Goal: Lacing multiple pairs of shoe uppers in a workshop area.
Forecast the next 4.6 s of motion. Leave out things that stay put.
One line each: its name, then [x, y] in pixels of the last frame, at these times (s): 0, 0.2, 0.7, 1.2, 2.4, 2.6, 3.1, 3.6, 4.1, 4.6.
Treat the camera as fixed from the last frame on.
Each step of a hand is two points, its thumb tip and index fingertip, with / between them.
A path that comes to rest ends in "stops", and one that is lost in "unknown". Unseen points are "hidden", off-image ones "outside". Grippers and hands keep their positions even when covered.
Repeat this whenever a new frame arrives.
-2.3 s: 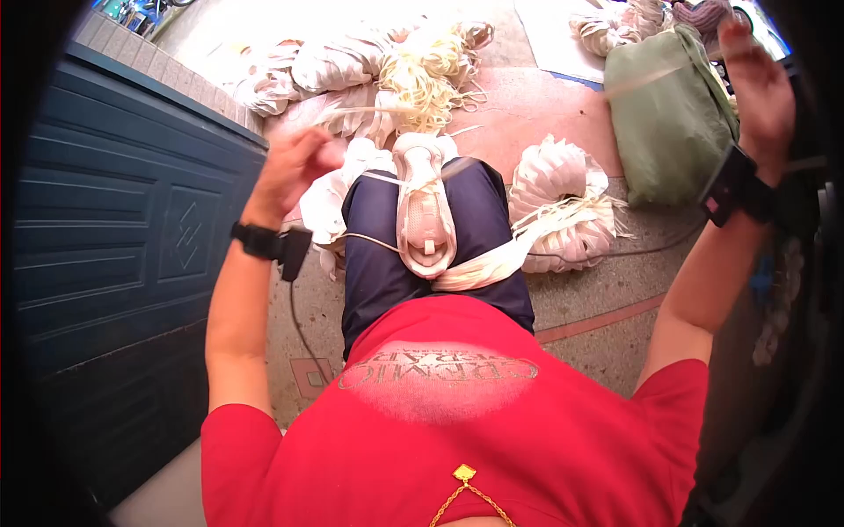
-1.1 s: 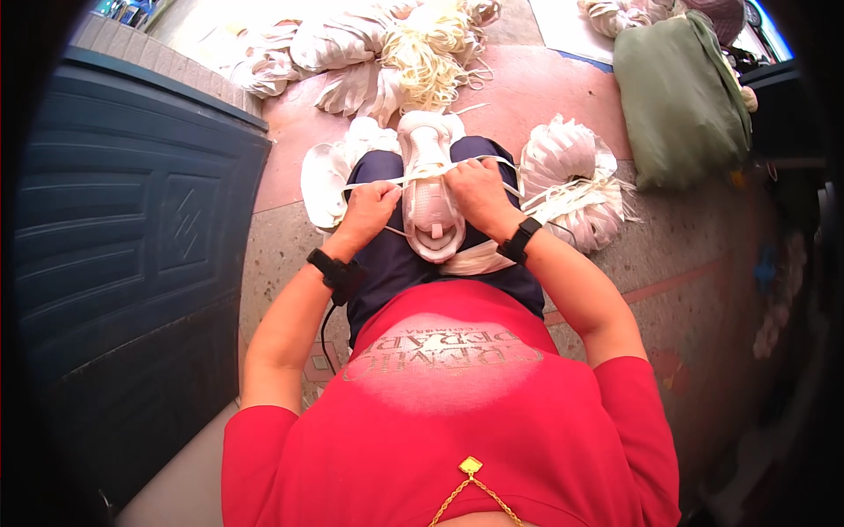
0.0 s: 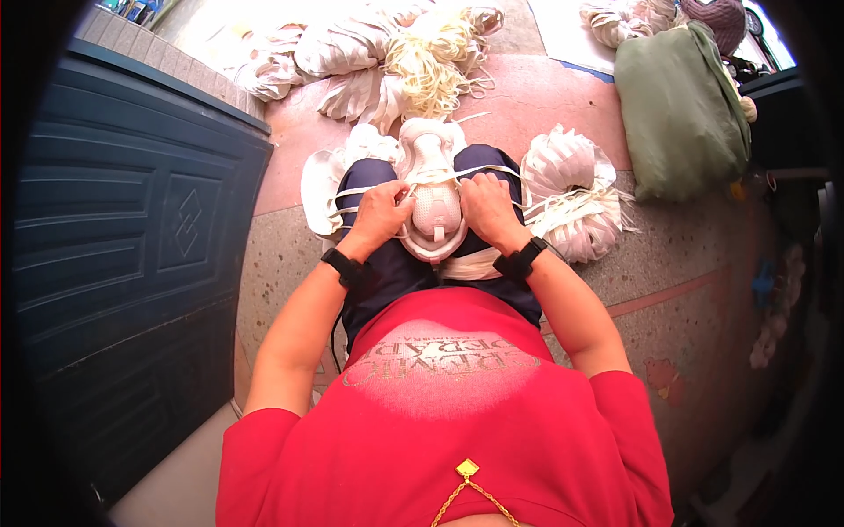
cream flat shoelace: [431, 177] [435, 179] [440, 173] hidden [429, 178] [459, 180] [462, 187] [419, 185] [432, 179] [435, 179]
left hand: [413, 201]/[408, 190] [419, 196]/[413, 184] [432, 162]/[425, 157] [430, 165]/[434, 158] [378, 171]/[378, 168] [407, 178]/[409, 174] [420, 180]/[419, 187] [217, 135]/[223, 130] [422, 180]/[421, 193] [424, 182]/[425, 194]

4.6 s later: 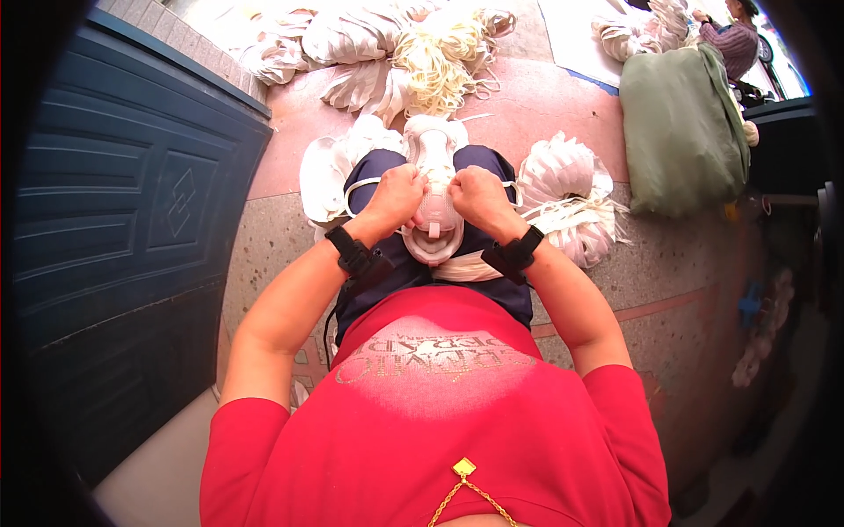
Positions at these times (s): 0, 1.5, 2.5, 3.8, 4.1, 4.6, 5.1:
left hand: [425, 177]/[425, 190] [405, 157]/[407, 163] [413, 186]/[406, 190] [439, 188]/[429, 198] [438, 186]/[431, 198] [438, 185]/[435, 193] [393, 147]/[392, 151]
right hand: [453, 187]/[456, 188] [459, 194]/[460, 174] [455, 150]/[453, 164] [458, 190]/[457, 177] [454, 193]/[456, 183] [454, 193]/[456, 183] [495, 200]/[488, 193]

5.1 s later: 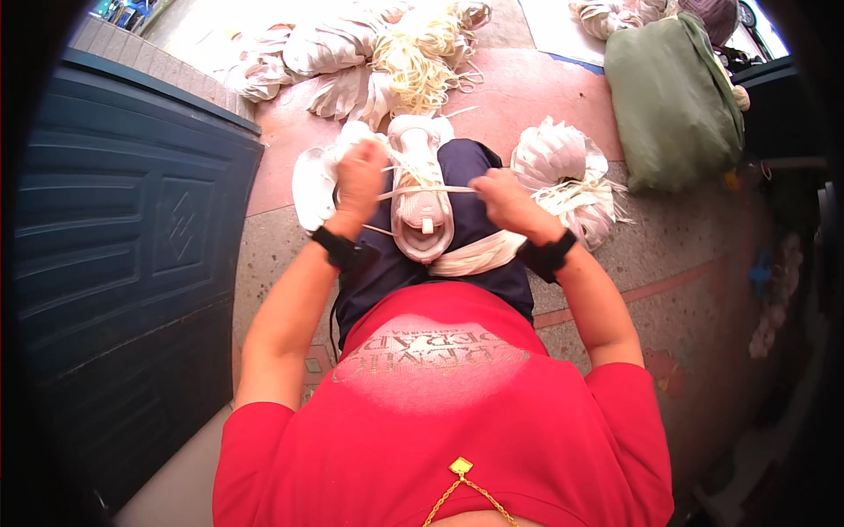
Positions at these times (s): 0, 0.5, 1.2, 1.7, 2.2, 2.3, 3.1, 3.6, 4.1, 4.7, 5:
cream flat shoelace: [421, 182] [424, 181] [413, 179] [414, 180] [419, 179] [422, 182] [422, 180] [419, 179] [421, 177] [430, 179] [475, 181]
left hand: [379, 149]/[378, 152] [206, 153]/[211, 151] [385, 186]/[383, 180] [390, 190]/[384, 184] [344, 169]/[335, 182] [302, 158]/[303, 171] [383, 191]/[388, 188] [387, 195]/[386, 199] [402, 190]/[395, 191] [414, 163]/[409, 160] [456, 182]/[459, 158]
right hand: [487, 191]/[479, 185] [624, 178]/[622, 171] [436, 182]/[425, 168] [437, 186]/[429, 173] [443, 167]/[454, 157] [457, 167]/[464, 165] [458, 186]/[462, 190] [451, 190]/[454, 192] [448, 190]/[458, 191] [453, 198]/[453, 192] [451, 204]/[450, 199]

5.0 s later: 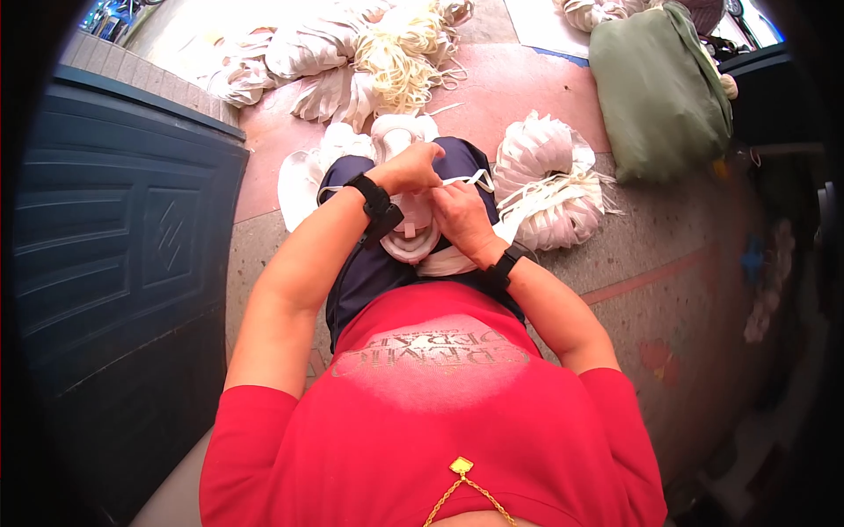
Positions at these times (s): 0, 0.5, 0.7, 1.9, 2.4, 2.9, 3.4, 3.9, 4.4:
pale pink shoe upper: [411, 204] [409, 208] [412, 202] [405, 187] [406, 196] stops
cream flat shoelace: [459, 179] [469, 157] [473, 145] [407, 178] [381, 173] [406, 157] [455, 206] [403, 178] [406, 185]
left hand: [440, 181]/[442, 156] [428, 145]/[423, 141] [446, 163]/[441, 163] [372, 188]/[368, 189] [389, 171]/[390, 154] [377, 130]/[388, 132] [466, 182]/[463, 149] [288, 115]/[291, 120] [357, 185]/[359, 196]
right hand: [436, 203]/[434, 198] [422, 181]/[417, 175] [540, 82]/[545, 67] [395, 203]/[398, 198] [542, 43]/[514, 63] [540, 17]/[520, 24] [438, 62]/[448, 103] [590, 65]/[571, 72] [446, 203]/[449, 204]

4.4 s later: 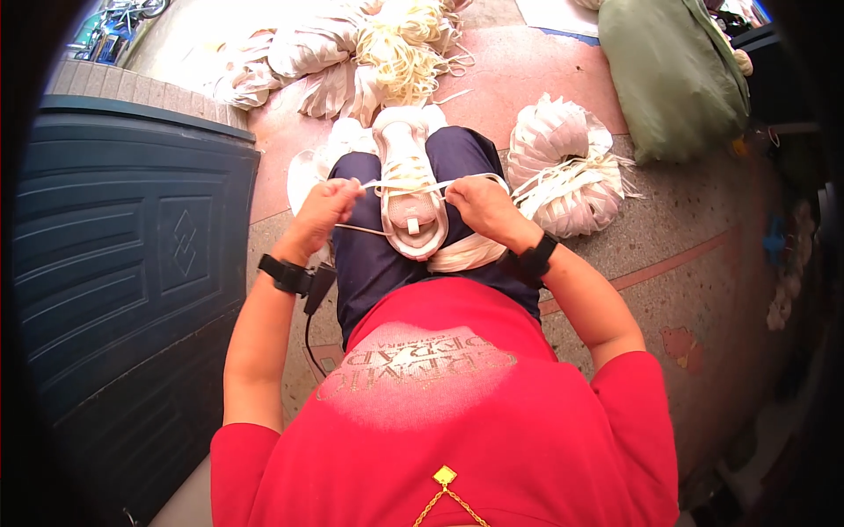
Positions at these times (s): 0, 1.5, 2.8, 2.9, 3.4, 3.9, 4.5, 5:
pale pink shoe upper: [305, 177] [305, 177] [305, 177] [305, 177] [318, 191] [311, 189] [344, 183] [349, 180]
left hand: [357, 184]/[360, 196] [396, 203]/[393, 200] [401, 145]/[401, 146] [384, 141]/[386, 138] [314, 211]/[304, 208] [283, 209]/[282, 216] [372, 217]/[366, 216] [349, 266]/[342, 230]
right hand: [450, 197]/[454, 198] [443, 195]/[452, 194] [419, 145]/[420, 132] [434, 137]/[436, 127] [481, 247]/[481, 241] [484, 251]/[483, 246] [477, 244]/[475, 239] [474, 236]/[470, 230]

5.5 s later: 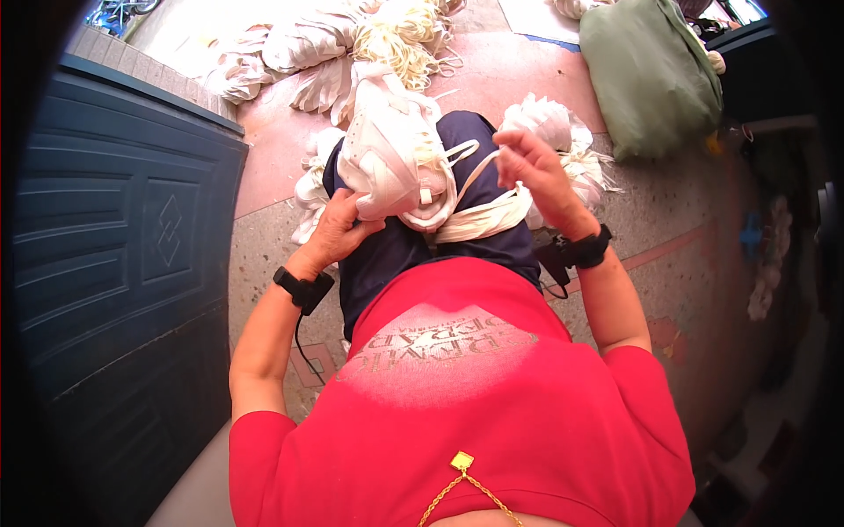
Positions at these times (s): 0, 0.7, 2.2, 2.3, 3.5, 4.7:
pale pink shoe upper: [384, 152] [420, 158] [419, 164] [419, 164] [420, 169] [415, 161]
cream flat shoelace: [477, 171] [492, 161] [460, 188] [459, 188] [459, 206] [347, 150]
left hand: [381, 232]/[382, 207] [432, 239]/[430, 227] [413, 148]/[405, 145] [413, 148]/[405, 145] [406, 146]/[401, 139] [140, 204]/[142, 211]
right hand: [504, 156]/[493, 148] [442, 194]/[454, 179] [444, 131]/[442, 136] [439, 137]/[437, 141] [421, 136]/[413, 132] [489, 163]/[485, 149]

